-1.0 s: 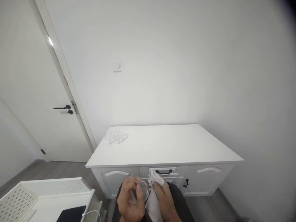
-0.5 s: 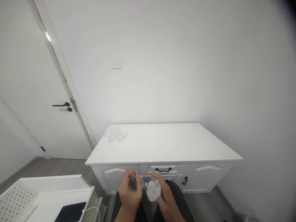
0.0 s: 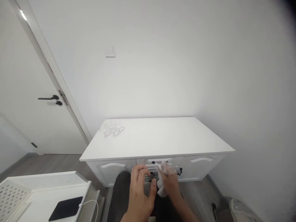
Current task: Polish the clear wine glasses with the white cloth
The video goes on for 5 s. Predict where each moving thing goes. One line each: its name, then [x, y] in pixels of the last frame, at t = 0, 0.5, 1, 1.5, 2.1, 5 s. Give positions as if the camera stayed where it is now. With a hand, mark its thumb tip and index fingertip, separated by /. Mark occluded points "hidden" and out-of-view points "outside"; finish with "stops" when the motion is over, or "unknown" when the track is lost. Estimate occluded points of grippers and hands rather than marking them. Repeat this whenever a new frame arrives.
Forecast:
white cloth: [161, 181] [178, 139] [177, 136] [171, 139] [169, 137] [175, 180]
clear wine glass: [163, 169] [179, 127] [177, 125] stops
clear wine glass: [114, 130] [114, 130] [114, 130] [114, 130] [116, 132] [137, 173]
left hand: [152, 179]/[152, 176] [146, 184]/[147, 187] [126, 162]/[129, 163] [115, 132]/[113, 134] [112, 133]/[117, 134] [136, 168]/[136, 165]
right hand: [163, 165]/[161, 161] [175, 129]/[176, 130] [174, 128]/[177, 128] [170, 138]/[172, 138] [170, 137]/[171, 138] [187, 156]/[183, 136]

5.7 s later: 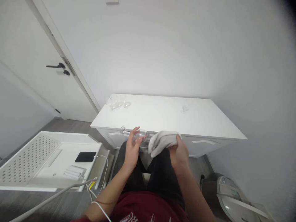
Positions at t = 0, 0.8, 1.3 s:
white cloth: [162, 142] [157, 144] [159, 123]
clear wine glass: [138, 134] [146, 136] [154, 122]
left hand: [142, 136]/[139, 128] [156, 147]/[157, 137] [152, 136]/[154, 134]
right hand: [175, 135]/[170, 137] [163, 138]/[159, 128] [164, 116]/[163, 117]

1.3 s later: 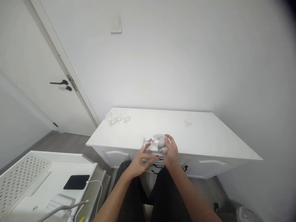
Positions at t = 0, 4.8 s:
clear wine glass: [156, 142] [155, 115]
left hand: [154, 160]/[157, 158] [151, 113]/[150, 116]

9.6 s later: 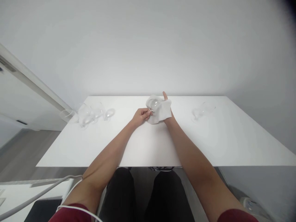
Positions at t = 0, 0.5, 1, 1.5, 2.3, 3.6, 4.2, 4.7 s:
clear wine glass: [154, 105] [155, 108] [155, 111] [155, 110] [152, 112] [153, 111] [155, 111] [155, 112]
left hand: [153, 112]/[152, 116] [154, 113]/[152, 118] [155, 115]/[152, 120] [155, 115]/[150, 121] [154, 115]/[149, 120] [152, 120]/[151, 120] [155, 116]/[150, 120] [155, 116]/[151, 121]
right hand: [164, 95]/[156, 95] [161, 98]/[160, 93] [162, 100]/[162, 97] [162, 99]/[162, 96] [158, 102]/[160, 96] [155, 105]/[159, 102] [162, 99]/[159, 101] [164, 100]/[162, 103]

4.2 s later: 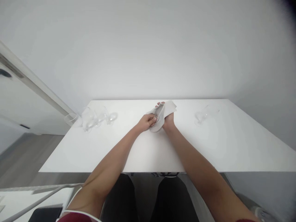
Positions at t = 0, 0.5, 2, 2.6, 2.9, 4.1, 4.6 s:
white cloth: [163, 114] [162, 115] [150, 121] [152, 118] [151, 118] [154, 117] [154, 120]
clear wine glass: [159, 114] [159, 116] [153, 114] [150, 113] [148, 113] [153, 113] [151, 114]
left hand: [159, 120]/[153, 123] [159, 120]/[154, 125] [155, 116]/[153, 114] [155, 116]/[154, 107] [152, 114]/[148, 107] [152, 110]/[151, 113] [150, 109]/[148, 113]
right hand: [166, 102]/[163, 105] [167, 103]/[165, 107] [145, 120]/[148, 111] [145, 119]/[146, 115] [146, 119]/[145, 114] [148, 114]/[149, 109] [147, 116]/[149, 114]

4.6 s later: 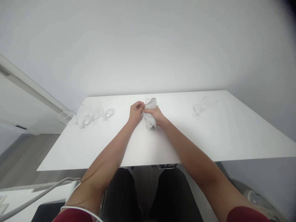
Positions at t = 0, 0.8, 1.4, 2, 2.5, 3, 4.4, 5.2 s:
clear wine glass: [148, 109] [147, 108] [148, 107] [148, 107] [147, 108] [157, 104] [145, 109] [146, 108]
left hand: [146, 103]/[144, 107] [146, 104]/[143, 104] [146, 102]/[144, 103] [144, 103]/[149, 99] [145, 108]/[148, 99] [155, 112]/[156, 106] [148, 106]/[144, 105] [147, 105]/[145, 103]
right hand: [143, 111]/[145, 108] [143, 110]/[144, 107] [144, 110]/[146, 108] [146, 112]/[145, 108] [142, 114]/[142, 109] [150, 105]/[154, 105] [146, 112]/[147, 109] [147, 109]/[148, 103]

